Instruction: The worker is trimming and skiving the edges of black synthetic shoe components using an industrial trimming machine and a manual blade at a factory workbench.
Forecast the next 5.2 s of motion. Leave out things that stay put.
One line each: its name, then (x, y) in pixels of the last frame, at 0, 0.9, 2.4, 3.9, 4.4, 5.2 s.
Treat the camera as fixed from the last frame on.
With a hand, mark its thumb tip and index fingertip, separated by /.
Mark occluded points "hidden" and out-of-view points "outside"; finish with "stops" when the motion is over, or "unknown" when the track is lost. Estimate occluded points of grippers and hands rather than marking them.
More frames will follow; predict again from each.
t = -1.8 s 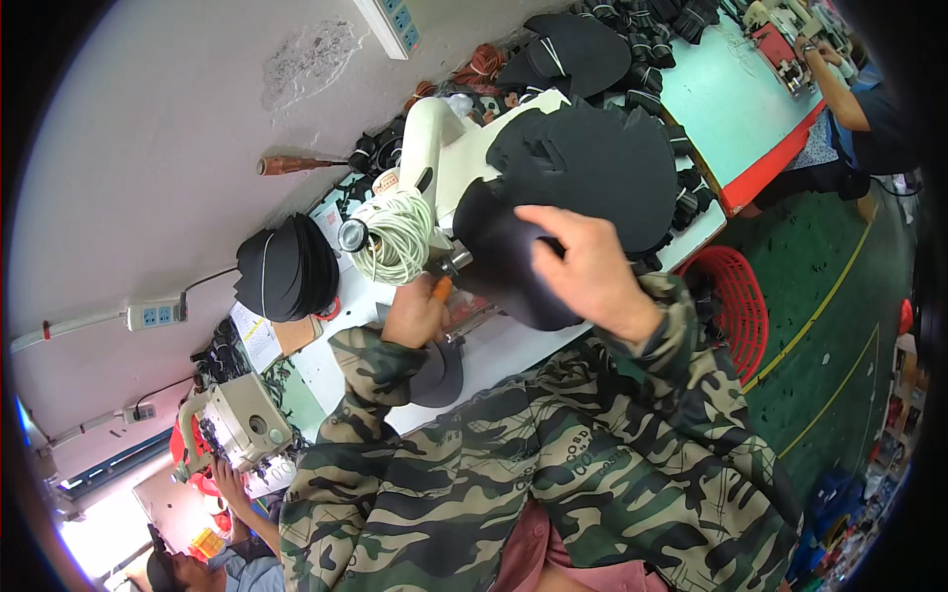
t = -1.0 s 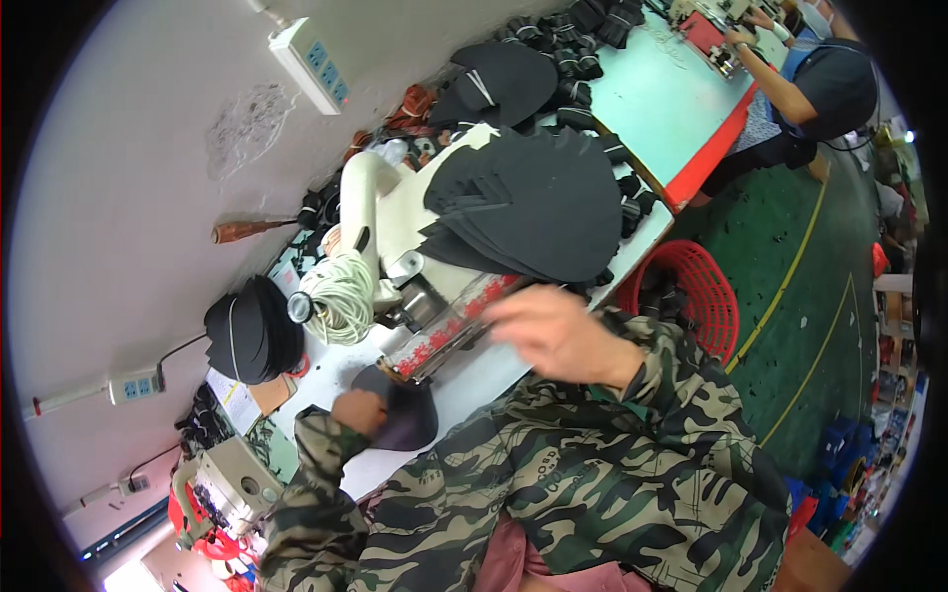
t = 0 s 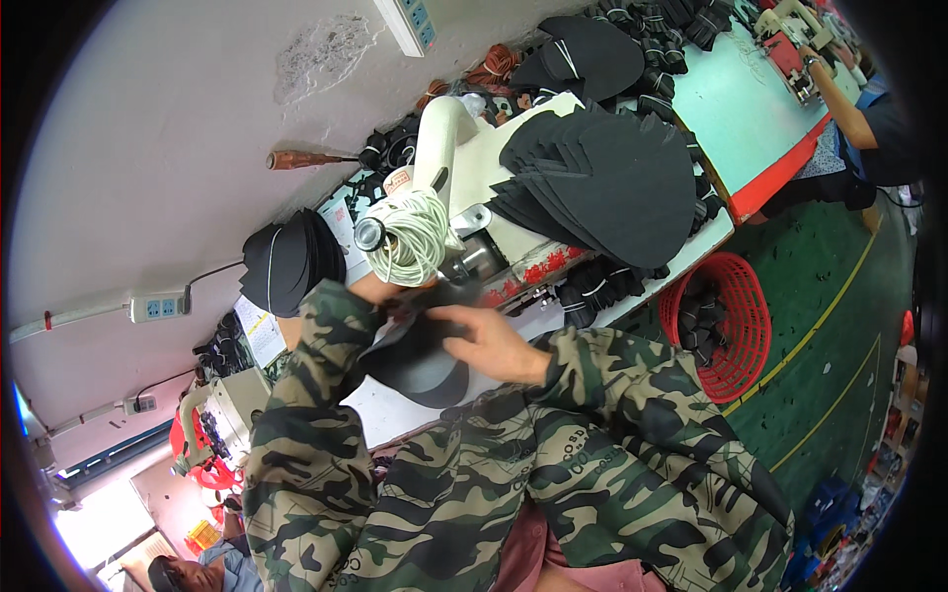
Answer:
black shoe upper piece: (418, 340) (506, 269) (626, 186) (626, 186) hidden hidden
black shoe upper piece: (444, 389) (444, 389) (438, 366) (587, 219) (648, 180) (624, 182)
black shoe upper piece: hidden hidden hidden (438, 370) (439, 369) (467, 355)
left hand: (430, 280)/(440, 268) (449, 279)/(453, 287) (431, 317)/(438, 327) (420, 284)/(422, 292) (415, 350)/(415, 335) (444, 338)/(450, 331)
right hand: (448, 348)/(432, 321) (524, 270)/(509, 236) (464, 359)/(445, 334) (630, 226)/(603, 198) (608, 259)/(597, 232) (506, 335)/(488, 313)

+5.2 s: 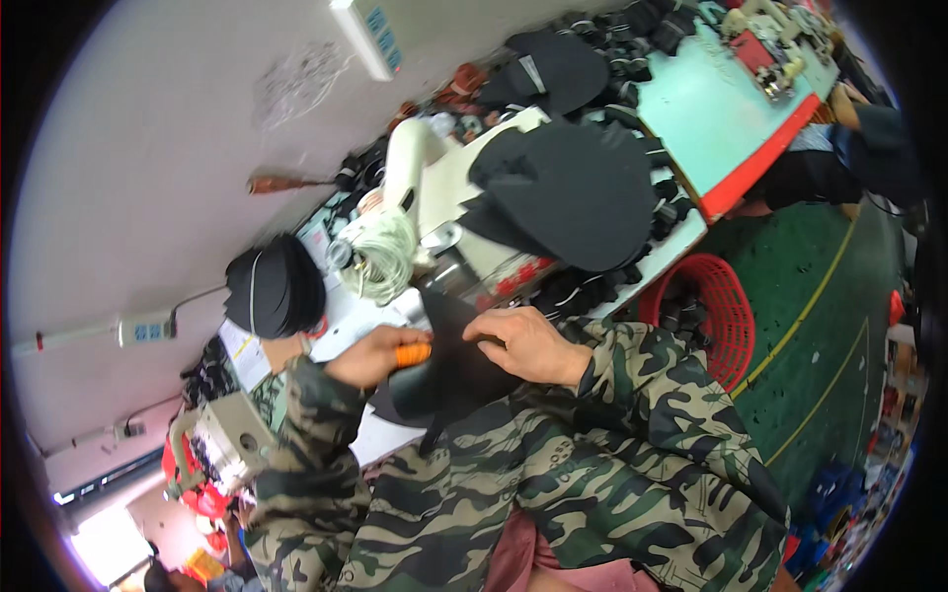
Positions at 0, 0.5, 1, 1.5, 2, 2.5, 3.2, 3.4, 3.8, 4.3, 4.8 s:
black shoe upper piece: (447, 370) (412, 360) (509, 283) (496, 274) (543, 237) (592, 194) stops
black shoe upper piece: hidden (430, 394) (430, 394) (430, 394) (430, 394) (428, 387) (470, 369) (427, 377) (402, 362) (508, 295) (481, 274)
left hand: (423, 354)/(429, 347) (401, 299)/(413, 310) (446, 331)/(459, 328) (434, 296)/(442, 304) (413, 299)/(416, 301) (408, 375)/(402, 355) (449, 388)/(450, 378) (412, 320)/(423, 331) (400, 301)/(407, 316) (443, 327)/(456, 319) (430, 296)/(433, 304)
right hand: (483, 348)/(465, 328) (435, 353)/(424, 329) (548, 284)/(530, 268) (527, 266)/(509, 243) (580, 245)/(555, 223) (722, 562)/(685, 577) (513, 375)/(489, 364) (459, 371)/(441, 352) (422, 363)/(404, 338) (550, 285)/(535, 271) (502, 273)/(487, 249)

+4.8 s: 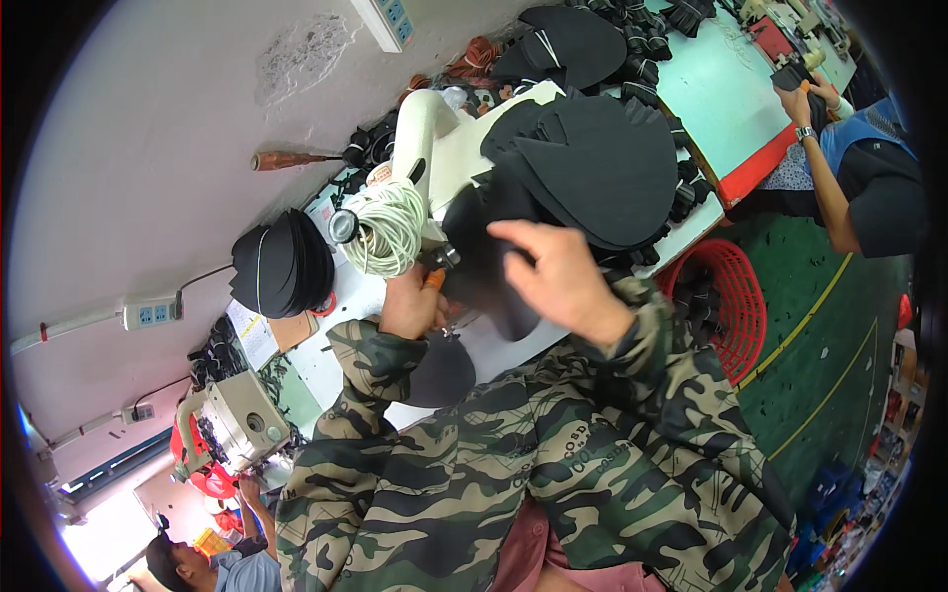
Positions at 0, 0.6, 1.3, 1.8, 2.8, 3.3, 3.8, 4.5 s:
black shoe upper piece: (492, 252) (620, 175) (620, 175) (620, 175) (620, 175) (620, 175) (620, 175) hidden
black shoe upper piece: (440, 373) (444, 366) (436, 369) (424, 366) (519, 272) (490, 278) (565, 220) hidden
left hand: (439, 274)/(442, 282) (419, 360)/(402, 339) (418, 368)/(413, 371) (419, 323)/(428, 326) (453, 304)/(462, 284) (432, 279)/(441, 288) (435, 278)/(442, 291) (553, 178)/(511, 148)
right hand: (514, 251)/(498, 225) (547, 302)/(534, 279) (530, 355)/(508, 343) (465, 352)/(453, 335) (558, 294)/(539, 282) (523, 308)/(506, 275) (596, 259)/(573, 226) (623, 154)/(613, 137)

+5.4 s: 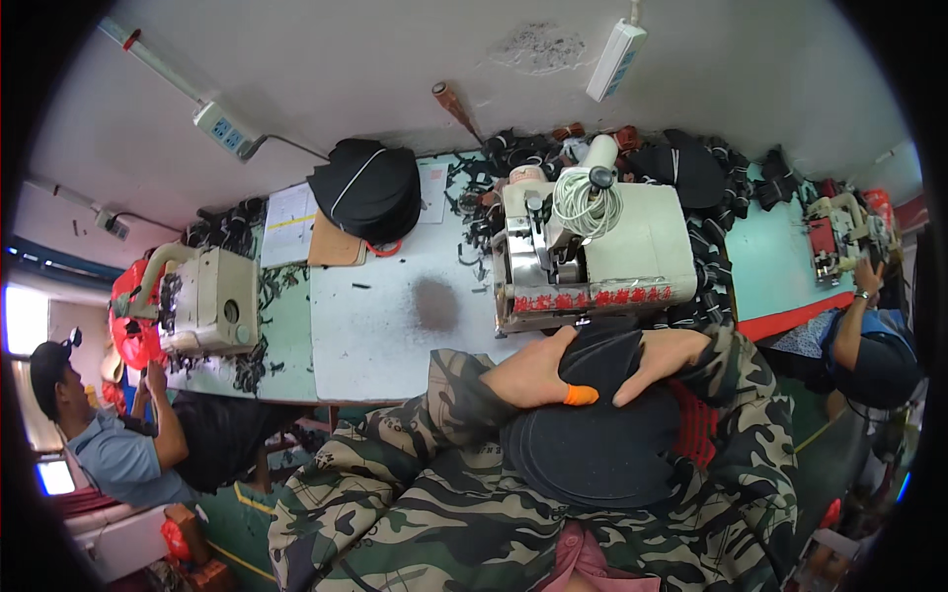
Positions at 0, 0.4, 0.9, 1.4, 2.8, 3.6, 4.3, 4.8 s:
stack of black shoe pieces: (595, 414) (554, 420) (553, 434) (549, 412) (548, 416) (461, 316) (357, 170) (357, 170)
white rubber band: hidden hidden hidden hidden hidden (440, 310) (350, 168) (350, 168)
left hand: (592, 394)/(580, 339) (566, 230)/(570, 212) (583, 240)/(578, 235) (584, 236)/(574, 227) (458, 379)/(470, 399) (371, 330)/(394, 322) (317, 245)/(322, 192) (478, 346)/(466, 314)
right hand: (618, 400)/(594, 365) (582, 428)/(570, 390) (579, 442)/(570, 398) (574, 430)/(570, 402) (563, 411)/(557, 366) (486, 332)/(487, 291) (708, 216)/(711, 221) (715, 152)/(706, 149)

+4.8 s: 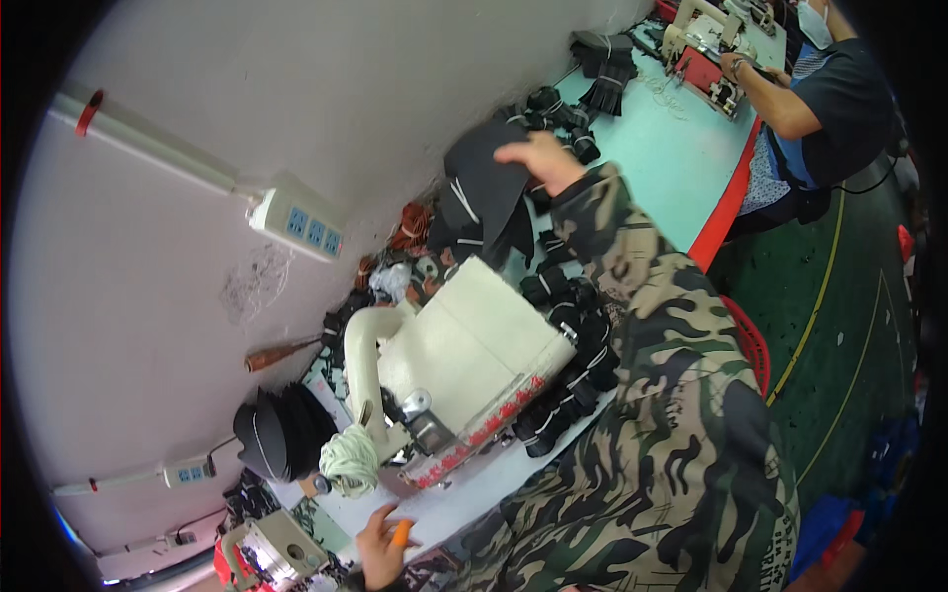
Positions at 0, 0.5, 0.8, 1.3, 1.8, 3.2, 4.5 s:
bundle of black shoe pieces: (483, 185) (551, 425) (464, 517) (436, 533) (490, 536) (488, 480) (496, 490)
white rubber band: (464, 200) (531, 452) (431, 500) (416, 465) hidden hidden hidden
left hand: (410, 527)/(394, 504) (523, 570)/(460, 495) (431, 526)/(403, 519) (403, 475)/(400, 471) (357, 443)/(362, 436) (376, 519)/(358, 510) (492, 523)/(479, 503)
right hand: (500, 154)/(495, 152) (590, 469)/(585, 416) (490, 547)/(481, 509) (453, 562)/(441, 534) (507, 561)/(505, 537) (510, 492)/(509, 481) (505, 509)/(501, 499)

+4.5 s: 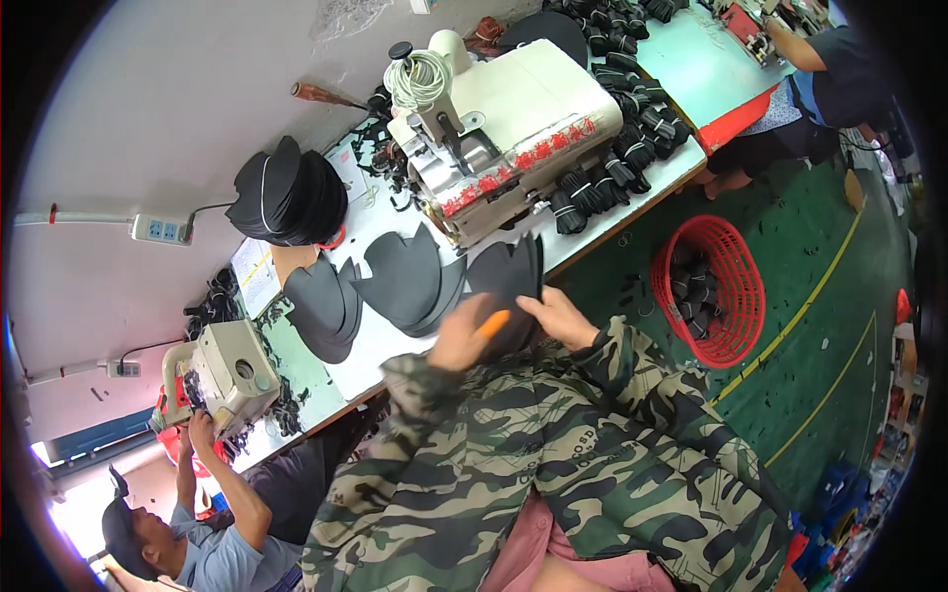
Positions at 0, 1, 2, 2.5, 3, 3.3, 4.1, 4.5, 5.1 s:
bundle of black shoe pieces: (507, 289) (499, 285) (406, 288) (383, 292) (413, 284) (409, 283) (420, 307) (426, 308) (416, 302)
left hand: (501, 317)/(487, 295) (502, 304)/(504, 302) (319, 323)/(306, 349) (293, 292)/(303, 290) (393, 332)/(384, 326) (397, 249)/(377, 223) (421, 296)/(402, 250) (420, 303)/(401, 258) (394, 325)/(365, 324)
right hand: (520, 299)/(513, 295) (500, 298)/(514, 298) (434, 302)/(447, 309) (416, 291)/(429, 267) (466, 291)/(466, 294) (453, 304)/(469, 294) (452, 312)/(465, 294) (459, 310)/(475, 299) (453, 318)/(469, 306)

